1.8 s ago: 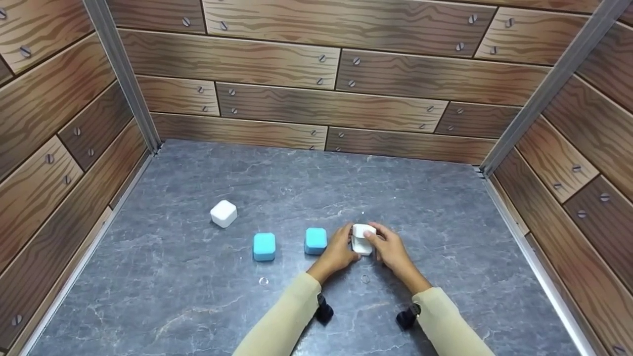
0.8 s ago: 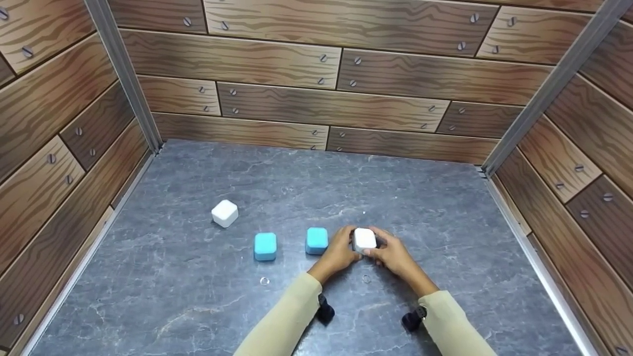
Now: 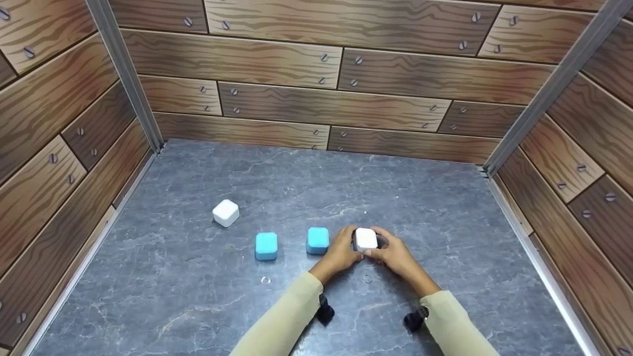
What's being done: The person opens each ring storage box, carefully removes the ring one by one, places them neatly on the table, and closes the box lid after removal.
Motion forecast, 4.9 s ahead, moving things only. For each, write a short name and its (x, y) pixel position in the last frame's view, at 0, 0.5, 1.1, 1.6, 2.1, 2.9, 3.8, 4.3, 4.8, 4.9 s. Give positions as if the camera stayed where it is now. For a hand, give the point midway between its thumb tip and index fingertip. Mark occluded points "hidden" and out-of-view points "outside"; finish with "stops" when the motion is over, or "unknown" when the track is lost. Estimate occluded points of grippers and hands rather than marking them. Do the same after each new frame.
left hand: (368, 244) (372, 239) (351, 219) (303, 210) (271, 211) (234, 215) stops
right hand: (376, 242) (382, 234) (362, 216) (328, 207) (306, 203) (261, 203) (238, 209) (239, 212) (242, 217) (241, 217)

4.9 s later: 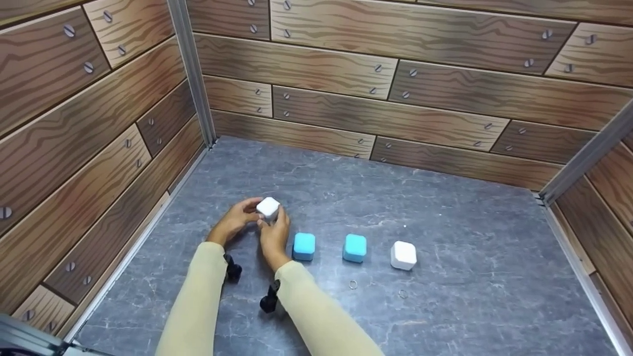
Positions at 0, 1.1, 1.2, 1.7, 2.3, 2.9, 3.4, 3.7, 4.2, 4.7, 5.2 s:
white ring box: (268, 209) (263, 218) (262, 220) (258, 231) (256, 245) (259, 260) (266, 271) (271, 280) (283, 295) (301, 303) (322, 308)
left hand: (273, 212) (271, 219) (270, 221) (267, 232) (263, 246) (266, 261) (272, 272) (276, 282) (286, 298) (305, 306) (324, 311)
right hand: (282, 216) (279, 222) (278, 224) (275, 235) (272, 250) (275, 266) (284, 276) (287, 285) (299, 299) (316, 306) (337, 311)

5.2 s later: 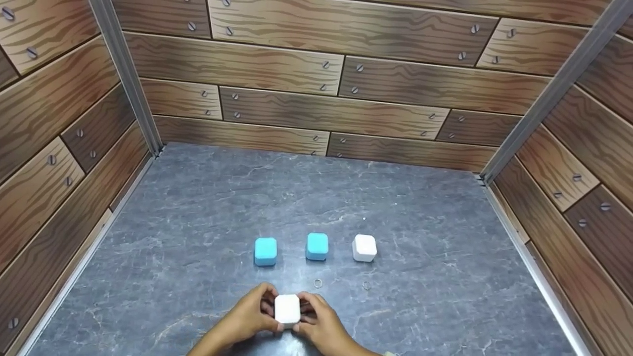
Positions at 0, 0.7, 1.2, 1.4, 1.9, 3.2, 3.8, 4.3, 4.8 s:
white ring box: (288, 311) (321, 308) (346, 308) (356, 309) (378, 307) (411, 284) (411, 268) (412, 256) (411, 253)
left hand: (291, 313) (324, 311) (348, 312) (357, 312) (379, 311) (409, 286) (412, 269) (411, 258) (411, 256)
right hand: (304, 311) (337, 309) (360, 309) (369, 308) (391, 308) (422, 285) (423, 269) (423, 258) (422, 255)

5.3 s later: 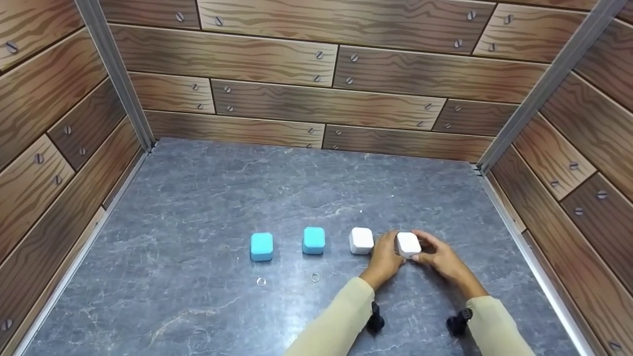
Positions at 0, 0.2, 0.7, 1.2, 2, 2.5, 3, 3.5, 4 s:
right hand: (418, 246) (418, 246) (419, 244) (419, 238) (424, 235) (421, 247) (415, 248) stops

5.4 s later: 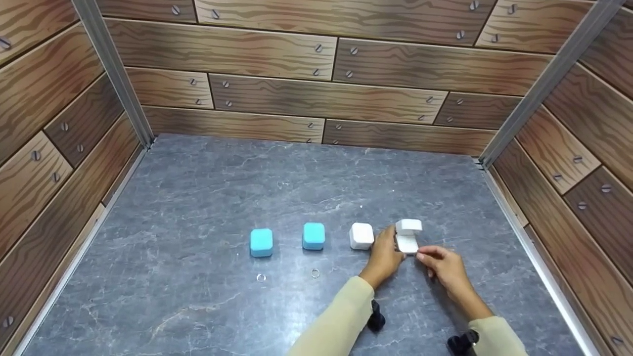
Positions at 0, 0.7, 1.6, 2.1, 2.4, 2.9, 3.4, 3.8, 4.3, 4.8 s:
small metal ring: (416, 256) (414, 271) stops
right hand: (423, 255) (421, 273) (425, 263) (432, 241) (430, 231) (423, 231) (421, 232) (422, 233) (422, 237) (421, 243)

